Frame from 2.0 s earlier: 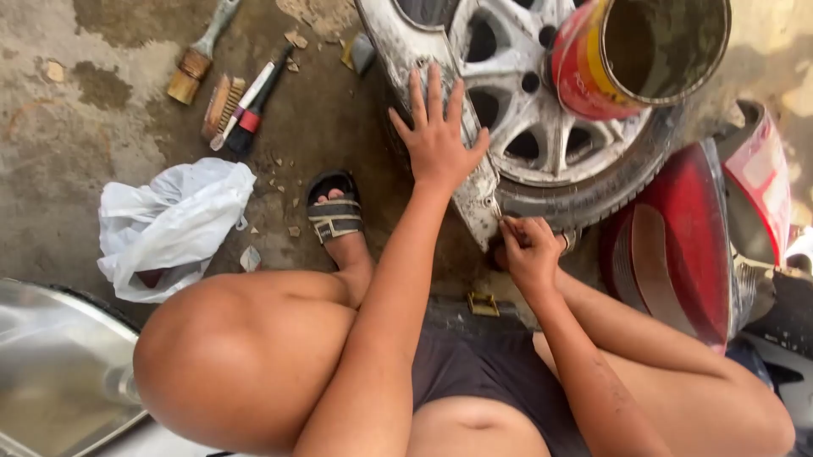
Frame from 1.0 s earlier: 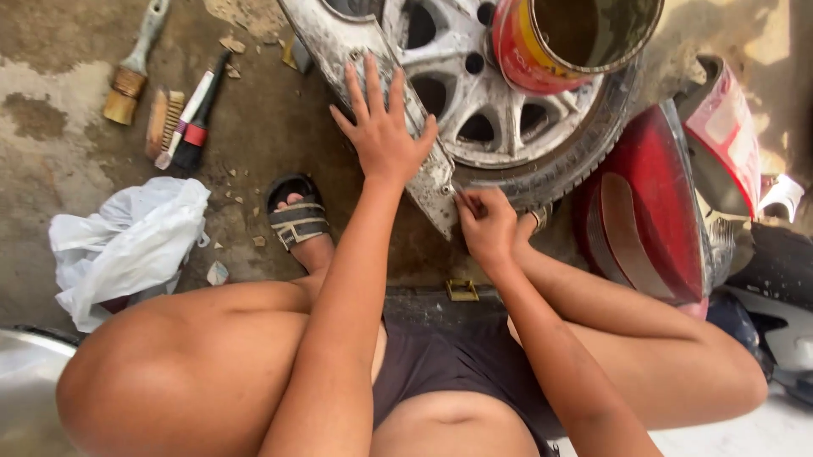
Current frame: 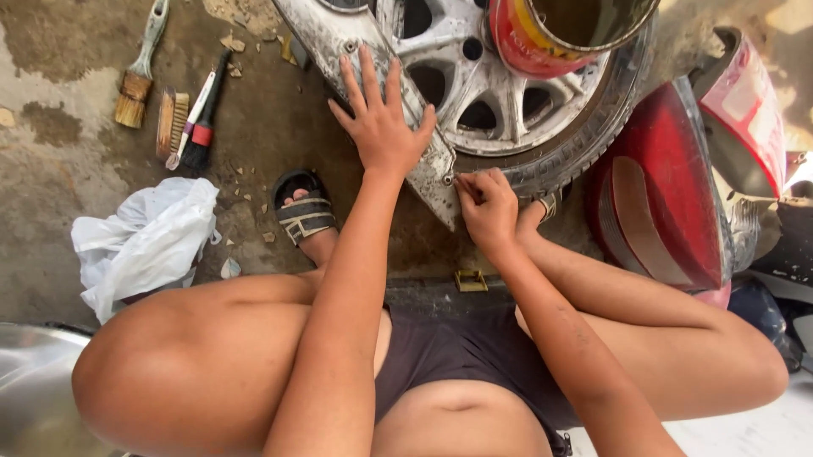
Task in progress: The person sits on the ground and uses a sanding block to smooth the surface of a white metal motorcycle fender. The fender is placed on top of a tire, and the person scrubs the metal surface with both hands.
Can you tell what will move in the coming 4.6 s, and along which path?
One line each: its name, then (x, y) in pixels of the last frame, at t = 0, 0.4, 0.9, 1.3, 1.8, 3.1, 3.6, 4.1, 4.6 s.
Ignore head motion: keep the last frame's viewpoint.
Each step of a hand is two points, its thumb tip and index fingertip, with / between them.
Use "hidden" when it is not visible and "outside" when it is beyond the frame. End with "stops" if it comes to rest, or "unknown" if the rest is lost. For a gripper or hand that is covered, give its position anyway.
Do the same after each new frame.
reddish-brown sanding block: (469, 188) (476, 201) (468, 188) (471, 193) (473, 203) (476, 204) (477, 195) (474, 192) (471, 198)
left hand: (430, 101)/(395, 56) (431, 102)/(395, 56) (429, 97)/(394, 53) (429, 107)/(397, 60) (430, 106)/(395, 59) (428, 109)/(394, 63) (429, 109)/(395, 61) (430, 109)/(395, 60) (441, 120)/(394, 59)
right hand: (458, 184)/(463, 185) (465, 198)/(472, 205) (457, 181)/(468, 193) (461, 187)/(473, 203) (464, 200)/(468, 207) (467, 202)/(468, 204) (465, 192)/(469, 196) (463, 189)/(469, 198) (462, 196)/(467, 202)

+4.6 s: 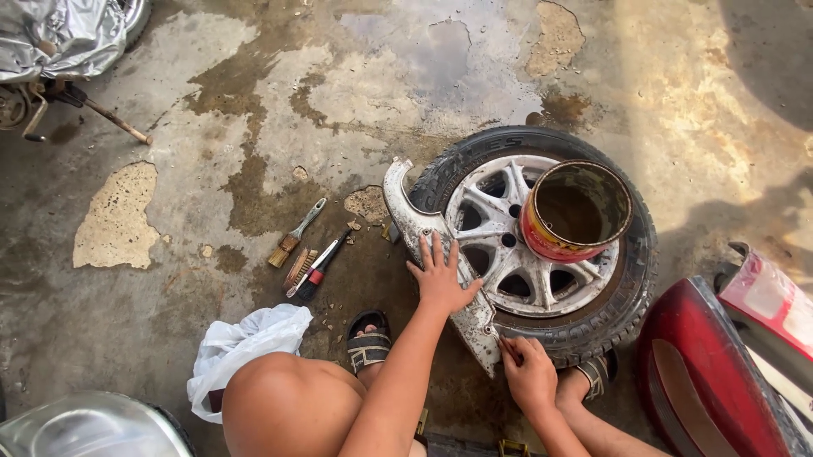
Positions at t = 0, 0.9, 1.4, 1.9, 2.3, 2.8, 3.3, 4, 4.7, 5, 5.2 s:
reddish-brown sanding block: (509, 350) (512, 350) (513, 345) (513, 345) (518, 358) (513, 346) (507, 331) (517, 273) (474, 230) (461, 232) (455, 228)
left hand: (483, 280)/(453, 239) (482, 266)/(455, 228) (481, 266)/(454, 228) (482, 264)/(457, 227) (481, 267)/(456, 232) (480, 263)/(456, 228) (485, 263)/(454, 232) (439, 241)/(392, 227) (466, 257)/(475, 238) (443, 246)/(456, 230) (456, 237)/(453, 221)
right hand: (501, 347)/(506, 354) (503, 345)/(506, 348) (504, 341)/(507, 342) (504, 340)/(509, 342) (506, 352)/(512, 352) (503, 337)/(508, 346) (495, 326)/(502, 324) (509, 259)/(519, 268) (479, 222)/(479, 220) (471, 224)/(466, 202) (465, 235)/(455, 200)

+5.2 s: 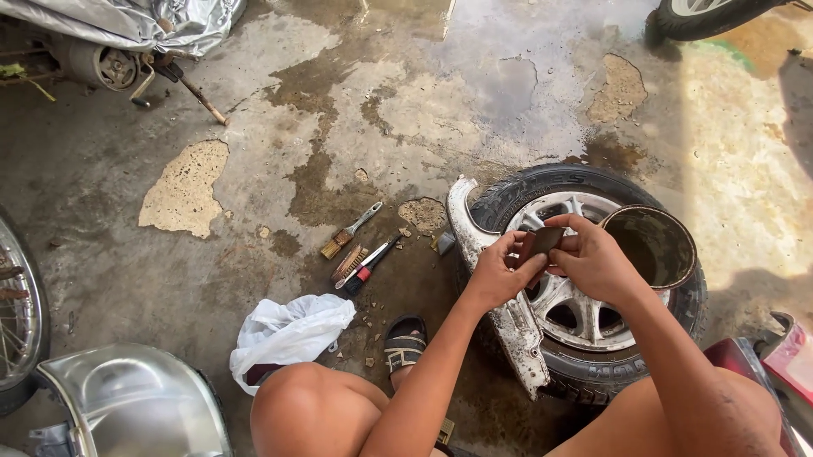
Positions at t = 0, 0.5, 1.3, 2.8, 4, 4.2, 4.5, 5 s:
reddish-brown sanding block: (540, 249) (543, 265) (568, 263) (522, 345) (530, 340) (521, 347) (513, 354) (519, 347)
left hand: (541, 258)/(538, 243) (549, 267)/(548, 273) (583, 273)/(584, 258) (523, 345)/(516, 349) (533, 336)/(530, 344) (532, 344)/(527, 351) (523, 347)/(514, 359) (524, 340)/(518, 354)
right hand: (551, 257)/(543, 224) (561, 266)/(551, 236) (574, 260)/(598, 277) (556, 245)/(557, 252) (549, 273)/(553, 291) (550, 272)/(548, 285) (553, 266)/(554, 283) (555, 265)/(551, 286)

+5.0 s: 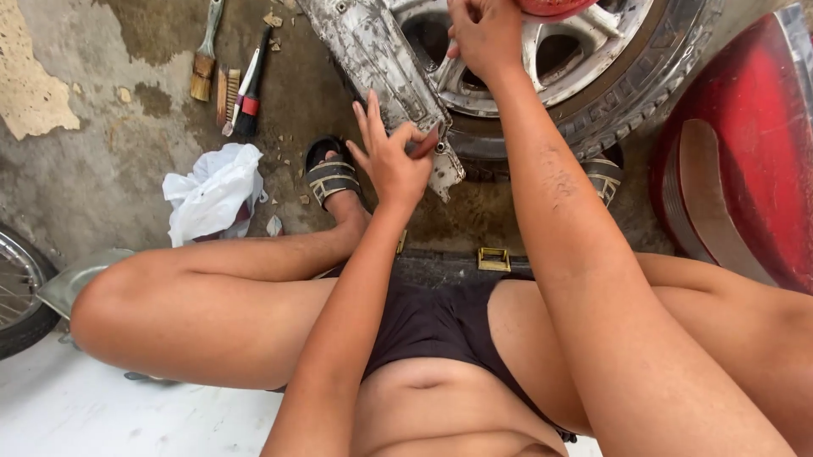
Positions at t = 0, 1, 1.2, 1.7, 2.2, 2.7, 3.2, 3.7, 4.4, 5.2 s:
white metal motorcycle fender: (352, 30) (352, 30) (352, 30) (352, 30) (352, 30) (352, 30) (352, 30) (344, 29) outside outside
reddish-brown sanding block: (426, 143) (431, 136) (418, 148) (420, 151) (427, 136) (432, 128) (432, 131) (377, 144) (385, 136) (394, 151)
left hand: (433, 131)/(425, 153) (444, 127)/(428, 137) (431, 138)/(379, 115) (435, 142)/(370, 120) (443, 126)/(367, 112) (449, 121)/(361, 99) (440, 128)/(366, 98) (380, 141)/(391, 151) (394, 136)/(387, 131) (412, 137)/(386, 149)
right hand: outside/(455, 34) outside/(455, 33) outside/(457, 32) (451, 3)/(455, 34) (450, 0)/(456, 30) outside/(455, 33) (436, 6)/(453, 32) (371, 53)/(412, 49) (449, 16)/(446, 43) (437, 16)/(461, 46)

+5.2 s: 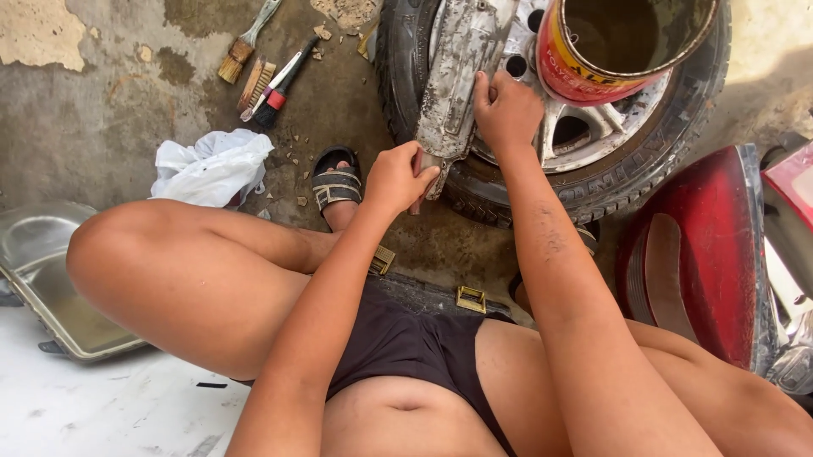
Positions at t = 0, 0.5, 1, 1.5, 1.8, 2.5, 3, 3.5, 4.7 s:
white metal motorcycle fender: (470, 30) (474, 34) (478, 37) (485, 35) (497, 32) (503, 45) (496, 28) (496, 32) (490, 37)
reddish-brown sanding block: (417, 175) (421, 167) (425, 161) (428, 166) (428, 165) (418, 157) (423, 154) (422, 161) (426, 168)
left hand: (435, 167)/(412, 172) (432, 164)/(419, 159) (436, 158)/(428, 170) (438, 160)/(424, 177) (439, 160)/(423, 180) (438, 155)/(423, 147) (439, 150)/(426, 149) (436, 157)/(422, 147) (434, 164)/(430, 155)

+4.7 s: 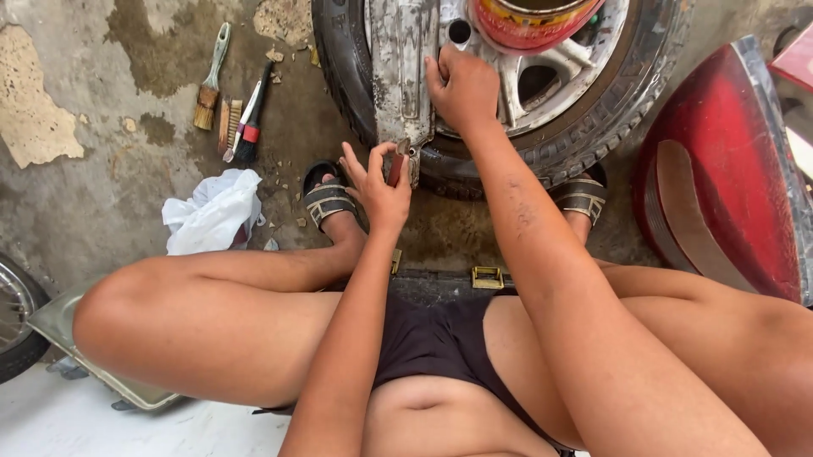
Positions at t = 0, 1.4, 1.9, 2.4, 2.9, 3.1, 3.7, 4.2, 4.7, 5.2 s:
reddish-brown sanding block: (398, 164) (383, 136) (387, 97) (388, 91) outside (389, 25) (395, 12) (393, 36) (393, 79) (398, 142)
left hand: (405, 158)/(398, 150) (395, 125)/(355, 101) (398, 85)/(350, 58) (396, 80)/(355, 50) outside (396, 14)/outside (396, 16)/outside (399, 36)/outside (396, 71)/(379, 26) (403, 141)/(385, 100)

